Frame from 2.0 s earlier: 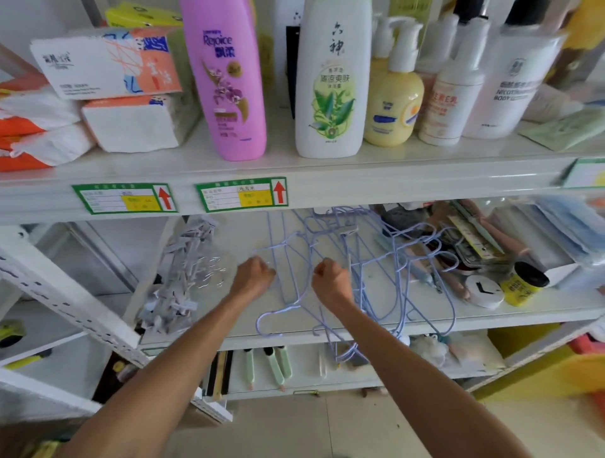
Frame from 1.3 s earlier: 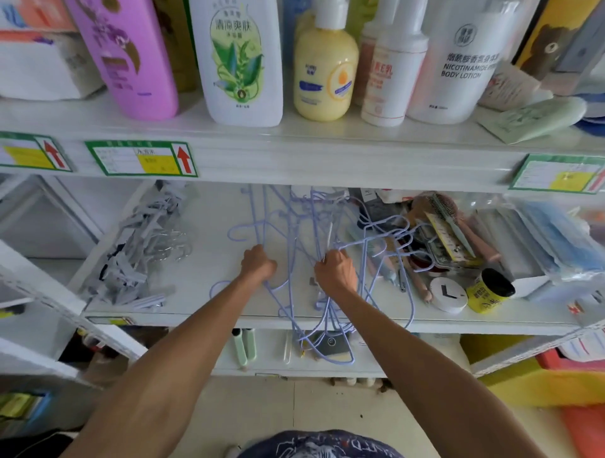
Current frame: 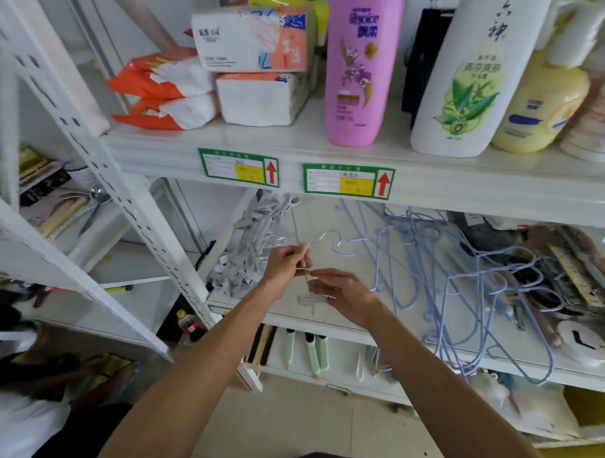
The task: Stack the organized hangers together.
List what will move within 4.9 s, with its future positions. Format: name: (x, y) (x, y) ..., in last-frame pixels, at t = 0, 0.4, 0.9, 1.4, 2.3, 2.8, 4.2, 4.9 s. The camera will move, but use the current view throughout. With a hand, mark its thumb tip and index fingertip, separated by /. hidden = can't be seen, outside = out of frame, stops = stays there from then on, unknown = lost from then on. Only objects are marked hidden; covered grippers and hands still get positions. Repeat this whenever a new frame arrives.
metal clip hanger with white clips: (304, 263) (247, 248) (256, 252) (257, 251) (255, 254) (255, 254) (259, 251) hidden
light blue wire hanger: (421, 316) (421, 316) (421, 316) (421, 316) (421, 316) (421, 316) (421, 316) (413, 305)
left hand: (308, 248)/(309, 264) (248, 214)/(248, 224) (268, 221)/(268, 226) (262, 233)/(255, 244) (259, 234)/(255, 244) (252, 237)/(250, 238) (275, 223)/(264, 221) (365, 286)/(366, 288)
right hand: (320, 279)/(311, 275) (296, 270)/(289, 269) (299, 287)/(291, 288) (290, 274)/(294, 269) (284, 253)/(279, 251) (290, 258)/(288, 248) (315, 273)/(315, 257) (418, 323)/(440, 324)

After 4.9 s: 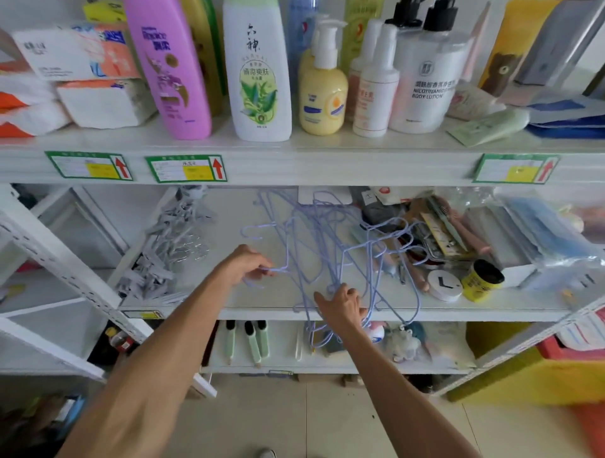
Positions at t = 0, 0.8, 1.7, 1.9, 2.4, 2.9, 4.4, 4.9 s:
light blue wire hanger: (312, 279) (298, 275) (295, 280) (304, 266) (296, 277) (290, 278) (263, 269) (260, 270)
left hand: (269, 269)/(270, 270) (293, 286)/(290, 274) (284, 273)/(289, 268) (301, 260)/(304, 265) (288, 261)/(285, 249) (290, 290)/(269, 256) (292, 290)/(289, 268) (271, 291)/(251, 271)
right hand: (317, 293)/(339, 292) (322, 302)/(319, 295) (317, 297)/(314, 292) (318, 276)/(316, 275) (327, 297)/(324, 291) (329, 299)/(331, 287) (347, 303)/(350, 299) (348, 289)/(354, 294)

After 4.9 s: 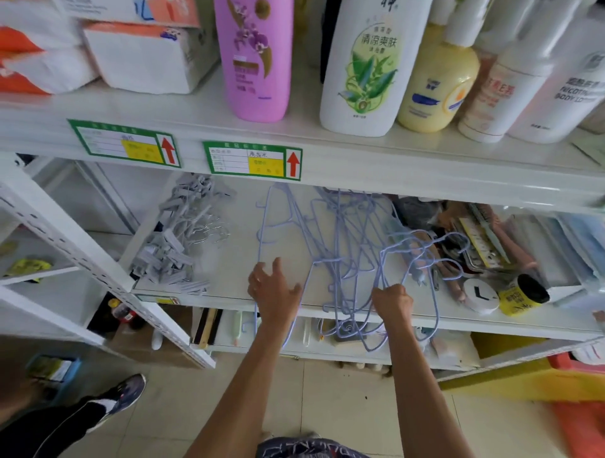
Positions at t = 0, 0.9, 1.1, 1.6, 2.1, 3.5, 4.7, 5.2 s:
light blue wire hanger: (285, 262) (297, 267) (295, 269) (286, 269) (283, 263) (276, 267) (267, 264) (262, 259)
left hand: (298, 286)/(276, 263) (271, 270)/(283, 265) (271, 278)/(282, 270) (264, 274)/(271, 267) (262, 266)/(267, 262) (269, 269)/(273, 258) (274, 273)/(282, 256) (270, 268)/(279, 250)
right hand: (381, 292)/(385, 297) (401, 268)/(390, 271) (394, 284)/(383, 285) (376, 284)/(383, 270) (352, 260)/(357, 253) (341, 307)/(356, 308) (337, 306)/(380, 297) (360, 318)/(400, 302)

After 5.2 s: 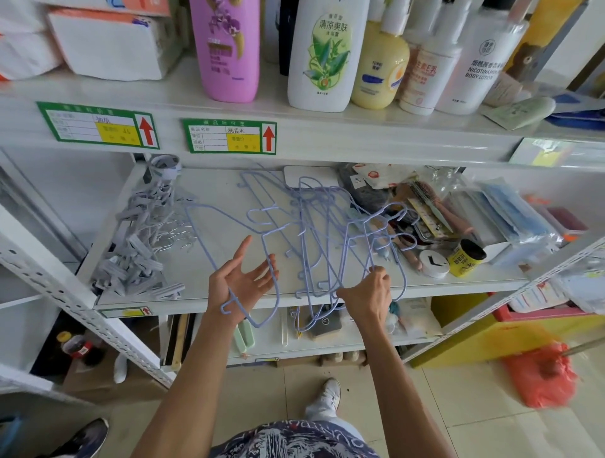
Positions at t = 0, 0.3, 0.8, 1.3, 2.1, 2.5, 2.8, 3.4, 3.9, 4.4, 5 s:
light blue wire hanger: (239, 249) (244, 255) (245, 259) (248, 260) (250, 257) (252, 256) (253, 256) (251, 259) (253, 258) (261, 255) (260, 255)
light blue wire hanger: (361, 253) (362, 250) (359, 238) (361, 241) (383, 238) (406, 225) (415, 226) (423, 227) (426, 224) (400, 235) (399, 270)
left hand: (249, 257)/(255, 239) (255, 262)/(264, 245) (260, 262)/(268, 249) (261, 264)/(271, 251) (264, 264)/(273, 250) (266, 262)/(275, 248) (264, 263)/(274, 251) (262, 266)/(271, 257) (267, 263)/(275, 254) (278, 266)/(284, 256) (277, 265)/(284, 255)
right hand: (338, 293)/(371, 273) (343, 288)/(377, 273) (338, 288)/(366, 262) (332, 276)/(365, 263) (397, 259)/(392, 263) (422, 227)/(413, 228) (434, 232)/(422, 233) (441, 243)/(429, 248) (439, 232)/(427, 241) (400, 264)/(392, 283) (390, 294)/(403, 316)

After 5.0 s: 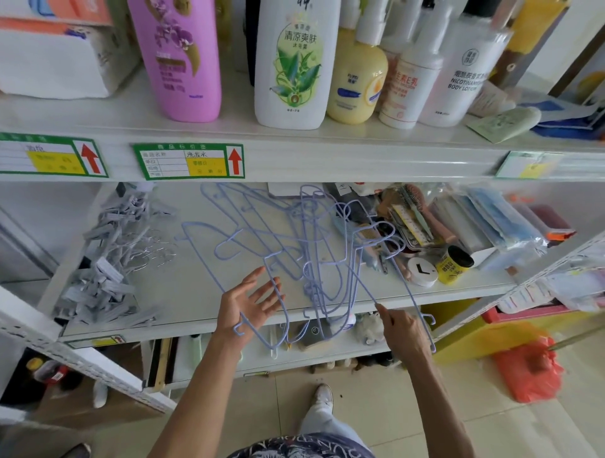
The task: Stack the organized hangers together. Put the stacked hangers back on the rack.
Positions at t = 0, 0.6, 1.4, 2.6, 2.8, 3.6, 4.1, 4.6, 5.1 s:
light blue wire hanger: (241, 274) (242, 273) (230, 276) (232, 276) (234, 273) (252, 257) (250, 264) stops
light blue wire hanger: (388, 283) (391, 268) (333, 261) (232, 266) (235, 264) (253, 246) (248, 252) stops
left hand: (259, 283)/(267, 272) (259, 283)/(267, 272) (217, 293)/(219, 295) (211, 293)/(220, 290) (212, 290)/(217, 282) (229, 272)/(236, 263) (226, 279)/(233, 271) (222, 281)/(229, 272) (222, 277)/(229, 268)
right hand: (378, 308)/(393, 332) (398, 293)/(404, 322) (345, 275)/(354, 305) (297, 283)/(322, 273) (291, 287)/(321, 273) (327, 266)/(356, 262) (328, 279)/(361, 266) (321, 289)/(357, 281) (329, 284)/(352, 288)

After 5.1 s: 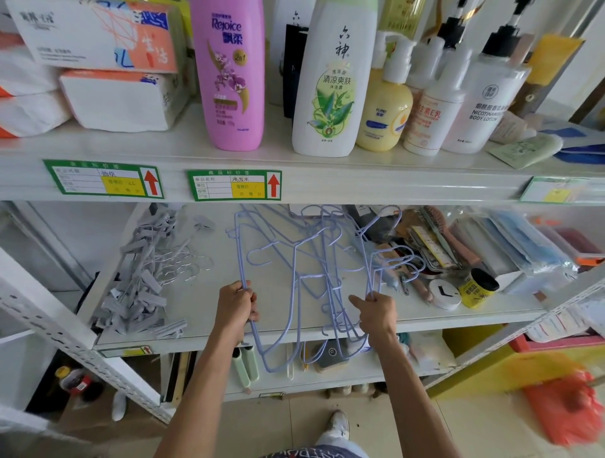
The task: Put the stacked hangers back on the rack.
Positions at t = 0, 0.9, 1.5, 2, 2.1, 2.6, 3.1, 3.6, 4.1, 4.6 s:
light blue wire hanger: (271, 283) (268, 297) (267, 298) (270, 296) (270, 297) (267, 296) (272, 298) (266, 293) stops
light blue wire hanger: (270, 267) (268, 284) (264, 288) (265, 287) (266, 287) (267, 285) (272, 290) (265, 286) stops
light blue wire hanger: (364, 274) (377, 282) (280, 307) (274, 304) (275, 305) (271, 305) (274, 306) (269, 301) stops
light blue wire hanger: hidden hidden (351, 276) (351, 276) (350, 276) (352, 275) (374, 267) (362, 268) (270, 308) (271, 309)
left hand: (246, 293)/(253, 284) (247, 313)/(254, 300) (241, 298)/(261, 301) (248, 305)/(256, 305) (251, 305)/(256, 307) (239, 296)/(243, 302) (243, 294)/(249, 300) (243, 300)/(252, 298) (244, 276)/(254, 295) (258, 295)/(248, 303)
right hand: (350, 304)/(374, 308) (381, 299)/(398, 319) (287, 326)/(303, 336) (351, 296)/(348, 296) (356, 296)/(359, 287) (354, 273)/(354, 286) (391, 256)/(390, 260) (376, 264)/(363, 278) (271, 357)/(266, 330) (279, 304)/(284, 314)

